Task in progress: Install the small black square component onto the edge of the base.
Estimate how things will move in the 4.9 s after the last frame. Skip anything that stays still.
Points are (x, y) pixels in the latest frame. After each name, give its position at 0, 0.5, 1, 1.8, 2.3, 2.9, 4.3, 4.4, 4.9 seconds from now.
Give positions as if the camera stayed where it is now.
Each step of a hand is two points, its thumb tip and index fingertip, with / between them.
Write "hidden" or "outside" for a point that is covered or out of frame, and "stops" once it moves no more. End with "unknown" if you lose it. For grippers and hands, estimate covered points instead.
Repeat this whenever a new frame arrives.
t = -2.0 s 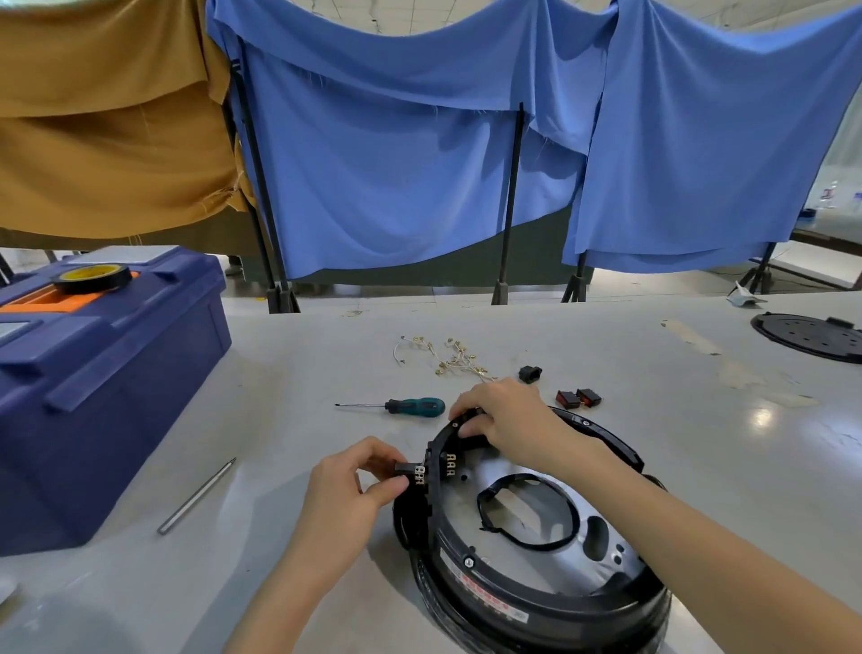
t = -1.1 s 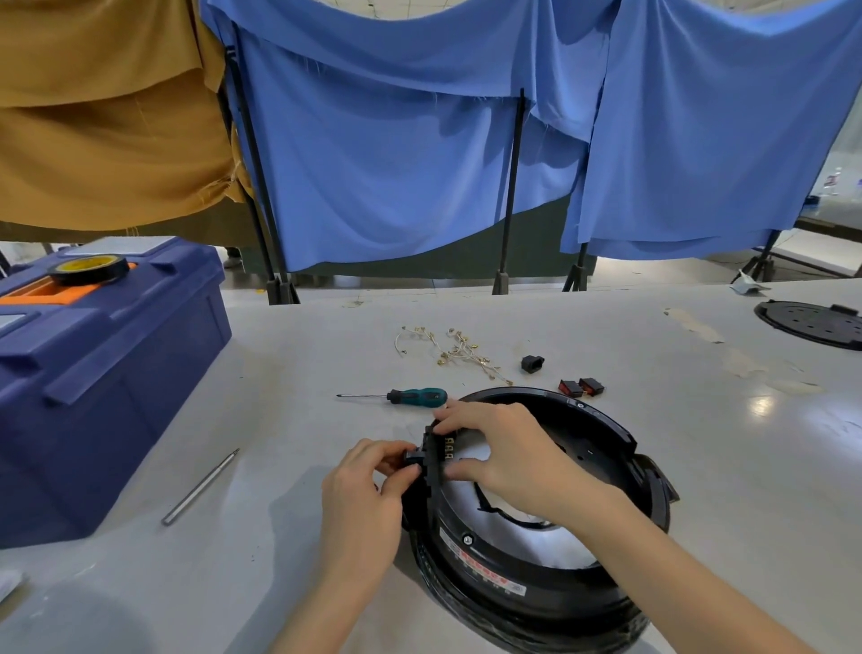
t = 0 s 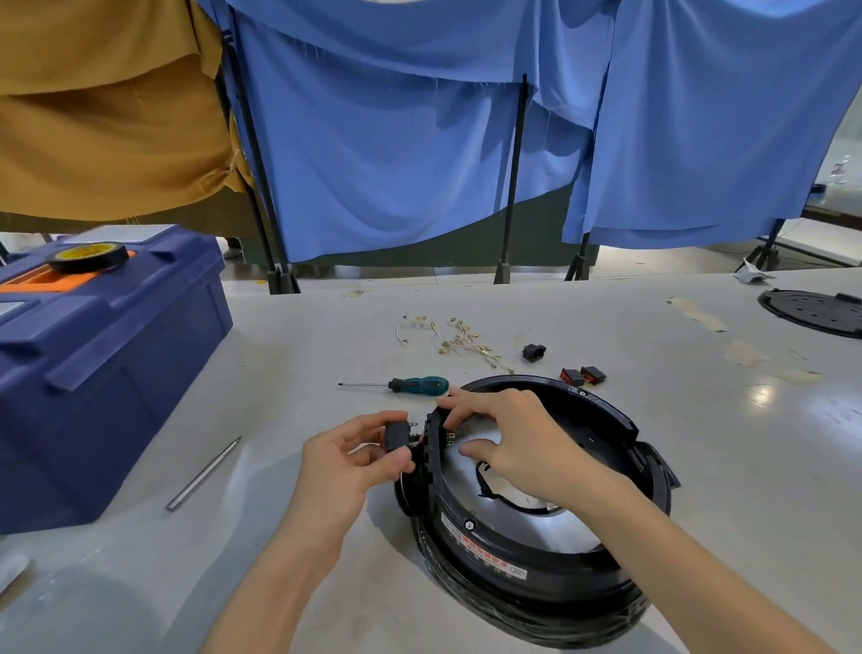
round black appliance base: (537, 506) (537, 507) (537, 507) (538, 507) (539, 507) (539, 507) (505, 506) (503, 506) (501, 497)
black and red rocker switch: (397, 436) (408, 443) (404, 451) (412, 445) (419, 443) (422, 447) (407, 447) stops
left hand: (410, 459)/(409, 419) (408, 438)/(410, 449) (385, 457)/(406, 448) (406, 445)/(407, 449) (407, 442)/(416, 443) (399, 454)/(412, 451) (400, 377)/(425, 392) (430, 370)/(438, 378) (430, 396)/(443, 371)
right hand: (462, 444)/(441, 423) (459, 446)/(442, 423) (459, 454)/(442, 428) (439, 455)/(442, 409) (433, 462)/(433, 414) (433, 462)/(436, 412) (402, 465)/(405, 425) (411, 453)/(402, 432) (573, 365)/(554, 357)

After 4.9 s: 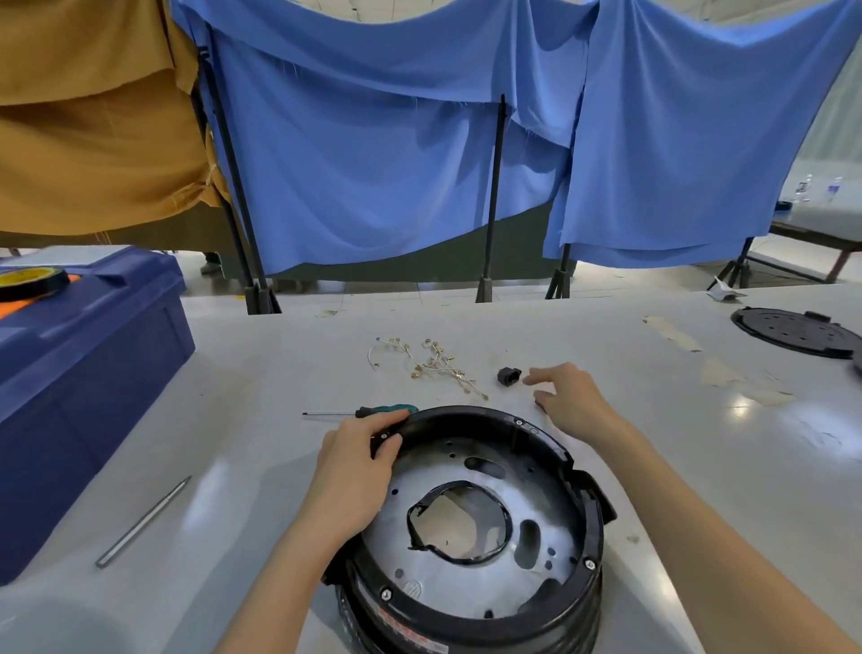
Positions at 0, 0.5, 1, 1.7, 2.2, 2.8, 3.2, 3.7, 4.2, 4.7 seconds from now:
black and red rocker switch: (539, 401) (535, 395) (421, 436) (372, 467) (363, 461) (328, 534) (330, 529) (334, 535) (335, 531) (344, 524)
left hand: (394, 431)/(409, 402) (395, 430)/(409, 402) (421, 432)/(414, 419) (368, 440)/(380, 435) (360, 465)/(364, 451) (329, 532)/(333, 513) (327, 535)/(330, 516) (335, 551)/(334, 529) (342, 549)/(326, 536) (346, 532)/(334, 524)
right hand: (547, 391)/(527, 382) (539, 402)/(525, 379) (410, 463)/(403, 413) (379, 487)/(372, 444) (398, 466)/(390, 449) (371, 530)/(365, 471) (370, 539)/(367, 469) (368, 539)/(365, 469) (357, 533)/(350, 485) (373, 534)/(367, 459)

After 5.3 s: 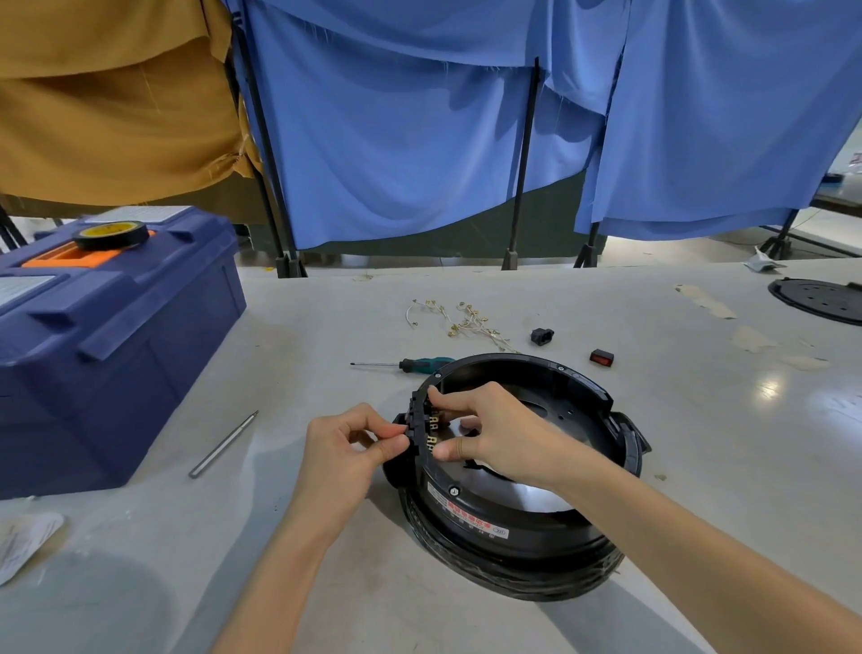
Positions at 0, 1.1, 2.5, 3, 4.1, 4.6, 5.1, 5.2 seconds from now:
black and red rocker switch: (602, 357) (602, 357) (587, 362) (484, 361) (394, 435) (390, 453) (406, 442) (407, 440)
left hand: (405, 442)/(402, 439) (406, 448)/(402, 443) (440, 383)/(460, 356) (471, 386)/(490, 342) (383, 444)/(388, 416) (385, 457)/(388, 429) (393, 430)/(410, 425) (392, 429)/(410, 428)
right hand: (426, 449)/(419, 414) (422, 458)/(411, 403) (590, 363)/(581, 348) (485, 367)/(477, 334) (449, 439)/(443, 438) (447, 458)/(426, 464) (414, 446)/(408, 428) (415, 439)/(410, 430)

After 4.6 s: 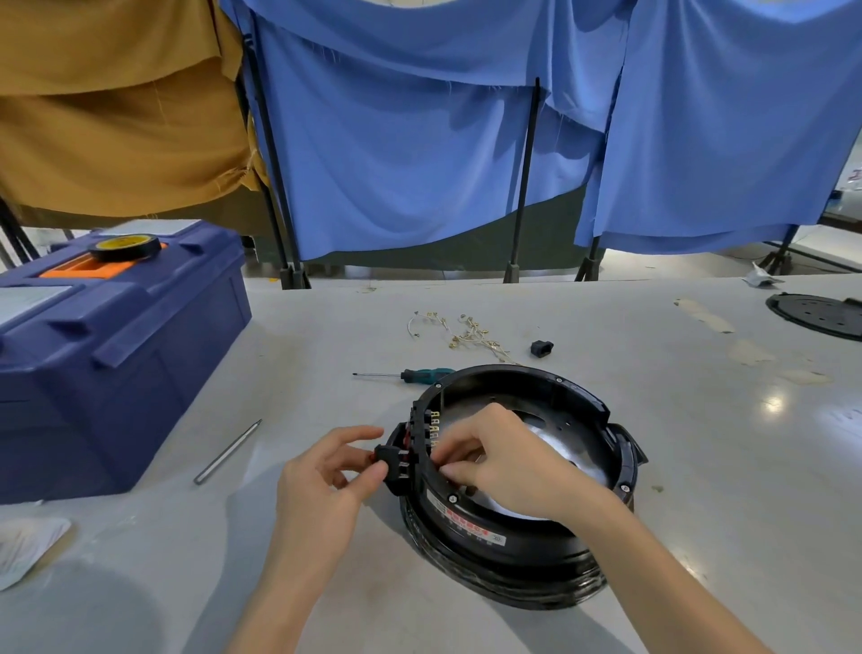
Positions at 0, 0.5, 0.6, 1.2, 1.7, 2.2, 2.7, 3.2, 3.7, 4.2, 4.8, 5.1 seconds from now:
round black appliance base: (515, 484) (515, 484) (515, 484) (515, 484) (515, 484) (516, 483) (519, 484) (521, 482) (522, 483) (518, 483) (513, 486) (473, 494)
black and red rocker switch: (391, 461) (406, 450) (407, 448) (398, 467) (407, 470) (412, 466) (416, 467) (420, 467) (423, 468) (426, 458) hidden hidden
left hand: (386, 466)/(389, 438) (393, 438)/(410, 434) (392, 437)/(411, 437) (390, 469)/(399, 450) (405, 479)/(409, 460) (410, 478)/(409, 457) (406, 472)/(412, 462) (410, 478)/(413, 472) (409, 480)/(414, 479) (404, 449)/(413, 455) (445, 425)/(429, 374) (426, 396)/(410, 369)
right hand: (447, 467)/(426, 473) (414, 455)/(409, 437) (415, 448)/(411, 439) (443, 473)/(431, 448) (438, 474)/(423, 455) (436, 471)/(430, 412) (447, 486)/(422, 414) (446, 499)/(441, 375) (452, 496)/(437, 382) (439, 477)/(443, 381) (583, 400)/(561, 393) (544, 407)/(524, 397)

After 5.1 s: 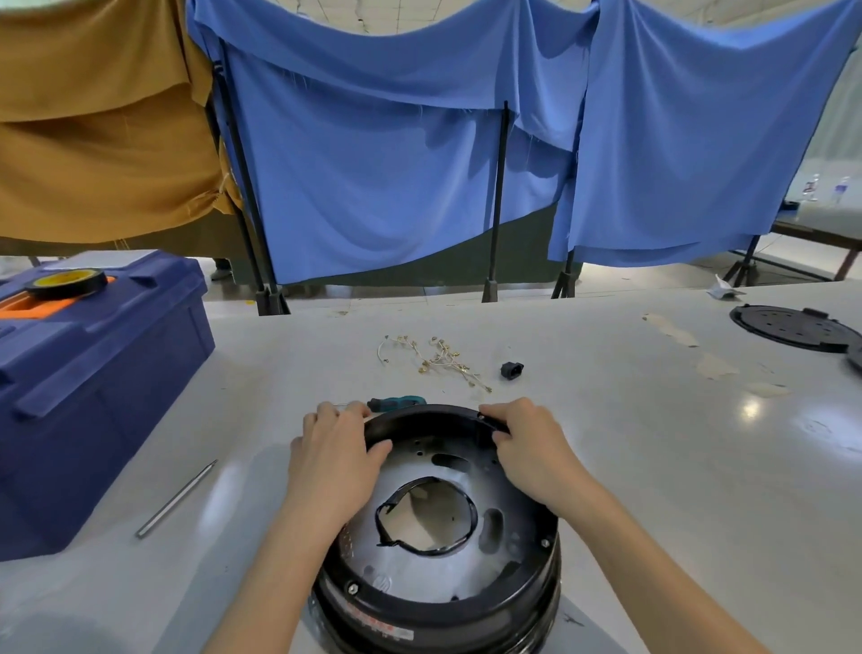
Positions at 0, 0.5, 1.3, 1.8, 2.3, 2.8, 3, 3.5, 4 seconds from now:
round black appliance base: (438, 533) (436, 531) (436, 522) (423, 531) (423, 531) (422, 541) stops
small black square socket: (510, 369) (510, 369) (497, 367) (467, 444) (491, 440) (522, 456) (527, 458) stops
left hand: (387, 430)/(371, 401) (390, 421)/(379, 387) (393, 417)/(382, 379) (461, 419)/(462, 443) (484, 430)/(489, 453) (523, 444)/(517, 466) (532, 441)/(523, 466) (527, 439)/(522, 462) (523, 440)/(520, 461)
right hand: (509, 436)/(489, 425) (515, 390)/(505, 382) (495, 380)/(488, 349) (481, 476)/(458, 424) (494, 436)/(487, 421) (520, 408)/(497, 408) (521, 412)/(496, 410) (520, 411)/(496, 410) (520, 427)/(496, 410)

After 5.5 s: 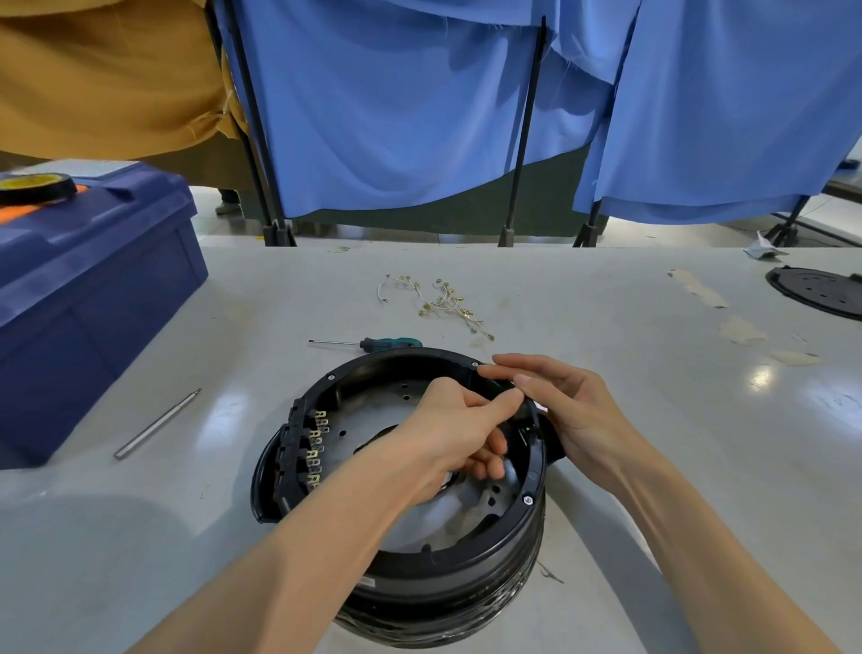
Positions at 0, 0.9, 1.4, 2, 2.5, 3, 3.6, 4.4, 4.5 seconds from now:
right hand: (515, 374)/(493, 358) (524, 399)/(490, 384) (527, 392)/(505, 416) (528, 386)/(503, 401) (532, 391)/(507, 414) (530, 396)/(507, 413) (529, 395)/(506, 417) (532, 403)/(519, 432) (531, 403)/(516, 430)

